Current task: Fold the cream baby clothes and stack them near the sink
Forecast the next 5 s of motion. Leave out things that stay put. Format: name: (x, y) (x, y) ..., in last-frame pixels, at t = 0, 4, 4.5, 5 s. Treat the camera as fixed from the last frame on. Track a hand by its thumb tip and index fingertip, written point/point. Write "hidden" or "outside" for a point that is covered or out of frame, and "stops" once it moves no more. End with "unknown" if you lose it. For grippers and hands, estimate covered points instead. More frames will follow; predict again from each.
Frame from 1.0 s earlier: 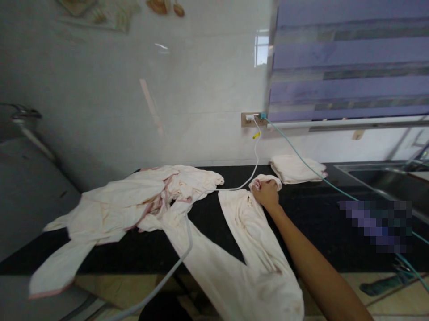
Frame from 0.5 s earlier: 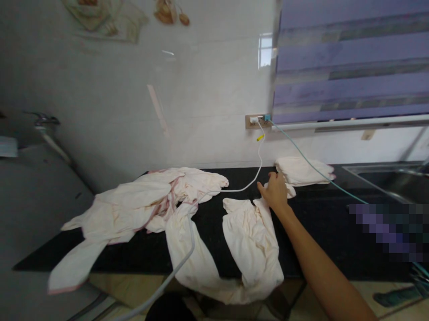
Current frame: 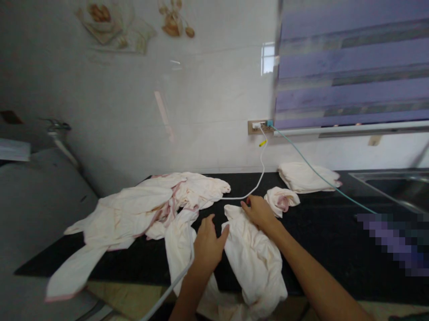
cream pants with pink cuffs: (253, 263) (241, 220) (243, 223) (246, 222)
left hand: (226, 226)/(218, 219) (299, 257)/(286, 238) (302, 239)/(298, 238) (314, 259)/(307, 257)
right hand: (242, 203)/(247, 206) (277, 196)/(278, 183) unknown

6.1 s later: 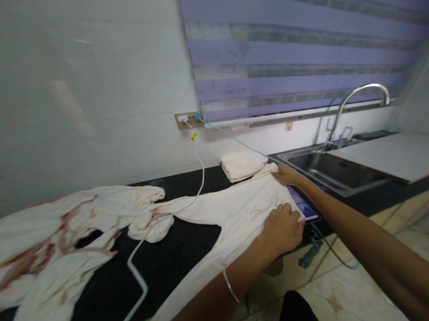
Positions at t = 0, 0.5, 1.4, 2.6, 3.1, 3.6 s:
cream pants with pink cuffs: (236, 218) (246, 214) hidden (247, 236) (247, 238) (244, 239)
left hand: (305, 223)/(298, 222) (326, 222)/(317, 218) (201, 242)/(204, 231) (173, 207)/(170, 204) (158, 206)/(162, 200) (145, 195)/(150, 203)

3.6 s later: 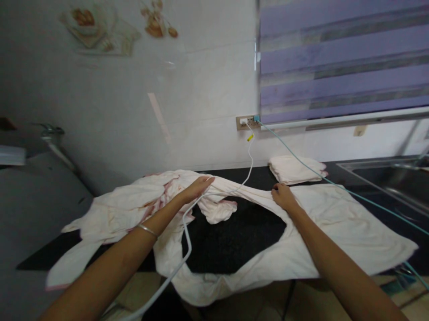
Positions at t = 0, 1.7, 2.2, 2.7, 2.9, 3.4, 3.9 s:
left hand: (218, 179)/(218, 186) (227, 206)/(220, 203) (217, 186)/(214, 194) unknown

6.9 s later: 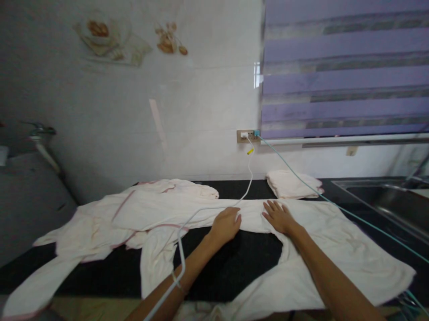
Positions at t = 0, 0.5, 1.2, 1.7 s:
left hand: (239, 218)/(241, 211) (223, 219)/(223, 211) (209, 219)/(209, 213) (270, 246)/(265, 256)

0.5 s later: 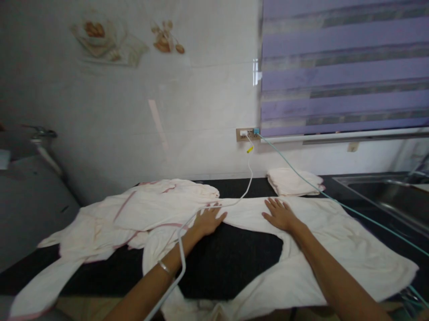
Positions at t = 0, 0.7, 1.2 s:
left hand: (224, 218)/(224, 210) (210, 218)/(210, 212) (271, 244)/(266, 254)

